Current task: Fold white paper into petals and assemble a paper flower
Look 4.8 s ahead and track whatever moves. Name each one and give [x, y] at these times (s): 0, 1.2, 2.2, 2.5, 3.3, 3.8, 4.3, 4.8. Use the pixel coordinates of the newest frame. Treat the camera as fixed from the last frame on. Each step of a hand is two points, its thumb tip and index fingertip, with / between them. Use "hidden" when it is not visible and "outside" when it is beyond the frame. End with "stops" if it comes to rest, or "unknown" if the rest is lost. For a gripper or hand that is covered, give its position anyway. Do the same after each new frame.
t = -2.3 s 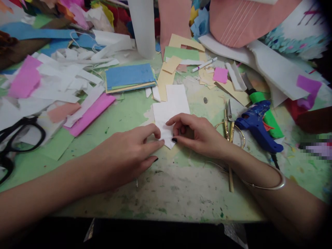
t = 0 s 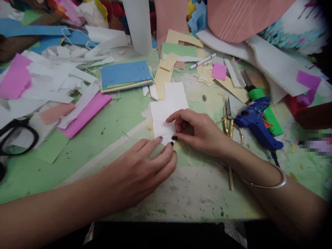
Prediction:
left hand: [161, 171]/[172, 156] [161, 167]/[175, 150] [162, 167]/[173, 152] [157, 156]/[168, 147] [159, 152]/[166, 152] [157, 152]/[163, 153] [152, 144]/[159, 146] [146, 141]/[156, 141]
right hand: [177, 134]/[168, 126] [181, 132]/[173, 123] [182, 132]/[172, 124] [185, 133]/[175, 131] [178, 158]/[170, 154] [177, 157]/[168, 153] [177, 157]/[170, 155] [177, 158]/[170, 155]

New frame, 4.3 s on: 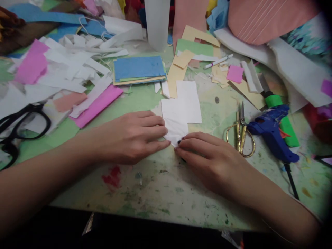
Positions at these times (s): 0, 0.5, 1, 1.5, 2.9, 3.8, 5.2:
folded white paper petal: [174, 122] [175, 122] [176, 123] [175, 123] [174, 124] [175, 123] [182, 124]
left hand: [161, 142]/[168, 145] [156, 139]/[165, 139] [175, 146]/[179, 103] [168, 142]/[187, 112] [162, 135]/[184, 111] [172, 136]/[184, 103] [179, 109]/[177, 93]
right hand: [186, 158]/[177, 156] [186, 159]/[177, 156] [185, 160]/[177, 157] [185, 159]/[176, 158] [186, 160]/[177, 157] [183, 158]/[174, 156] [206, 124]/[196, 108]

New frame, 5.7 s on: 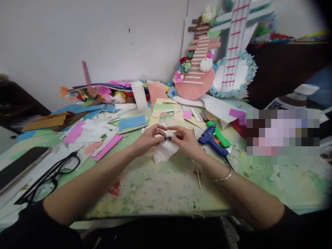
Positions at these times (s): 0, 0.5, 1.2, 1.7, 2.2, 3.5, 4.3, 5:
folded white paper petal: [165, 149] [160, 141] [157, 143] [155, 147] [156, 150] stops
left hand: [168, 140]/[167, 131] [154, 138]/[155, 133] [160, 133]/[158, 130] [154, 160]/[157, 161] [150, 163]/[156, 166] [154, 158]/[157, 163] [154, 158]/[154, 160] [154, 161]/[154, 165]
right hand: [169, 138]/[166, 130] [172, 138]/[169, 126] [165, 153]/[160, 154] [163, 157]/[159, 159] [164, 160]/[164, 163] [163, 158]/[157, 157] [162, 157]/[156, 154] [165, 160]/[156, 154]

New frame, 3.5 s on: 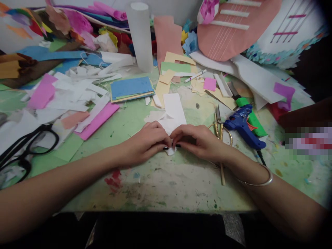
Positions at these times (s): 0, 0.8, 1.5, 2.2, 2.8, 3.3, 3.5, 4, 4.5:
left hand: [167, 144]/[170, 149] [166, 143]/[166, 146] [167, 148]/[165, 152] [162, 159]/[169, 152] [162, 153]/[169, 155] unknown
right hand: [179, 144]/[171, 142] [177, 143]/[169, 139] [181, 147]/[170, 139] [186, 151]/[171, 150] [186, 151]/[175, 155] [183, 149]/[175, 152] [181, 147]/[174, 147] [183, 144]/[171, 134] [182, 145]/[171, 147]

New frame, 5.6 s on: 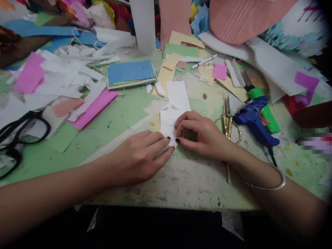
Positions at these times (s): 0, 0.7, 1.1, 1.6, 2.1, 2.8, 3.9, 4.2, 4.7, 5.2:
left hand: [167, 154]/[172, 151] [166, 156]/[177, 151] [167, 156]/[178, 149] [167, 155]/[176, 149] [167, 156]/[175, 149] [164, 157]/[174, 151] [171, 162]/[178, 148] [171, 161]/[177, 149] [169, 142]/[174, 137] [167, 137]/[168, 138]
right hand: [181, 138]/[179, 139] [181, 138]/[180, 137] [181, 138]/[181, 136] [183, 137]/[183, 137] [182, 136]/[181, 132] [181, 136]/[180, 136] [181, 137]/[182, 139] [184, 136]/[182, 134] [185, 138]/[176, 143] [179, 142]/[176, 142]

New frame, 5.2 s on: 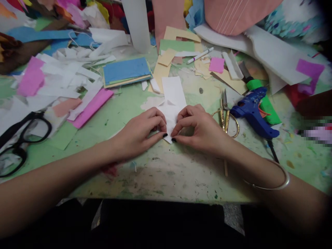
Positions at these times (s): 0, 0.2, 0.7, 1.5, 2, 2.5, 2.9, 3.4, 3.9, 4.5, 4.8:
left hand: [162, 133]/[164, 134] [164, 133]/[165, 133] [164, 133]/[164, 132] [164, 133]/[163, 134] [164, 139]/[165, 142] [163, 154]/[168, 148] [163, 160]/[170, 149] [167, 174]/[176, 145] [166, 188]/[176, 143] [166, 194]/[176, 147] [155, 125]/[165, 124]
right hand: [175, 137]/[172, 137] [174, 137]/[172, 138] [175, 137]/[172, 135] [172, 136]/[166, 136] [173, 137]/[168, 138] [173, 136]/[169, 136] [173, 137]/[168, 135] [174, 137]/[167, 134] [180, 132]/[170, 132] [186, 128]/[176, 128] [185, 128]/[177, 127]

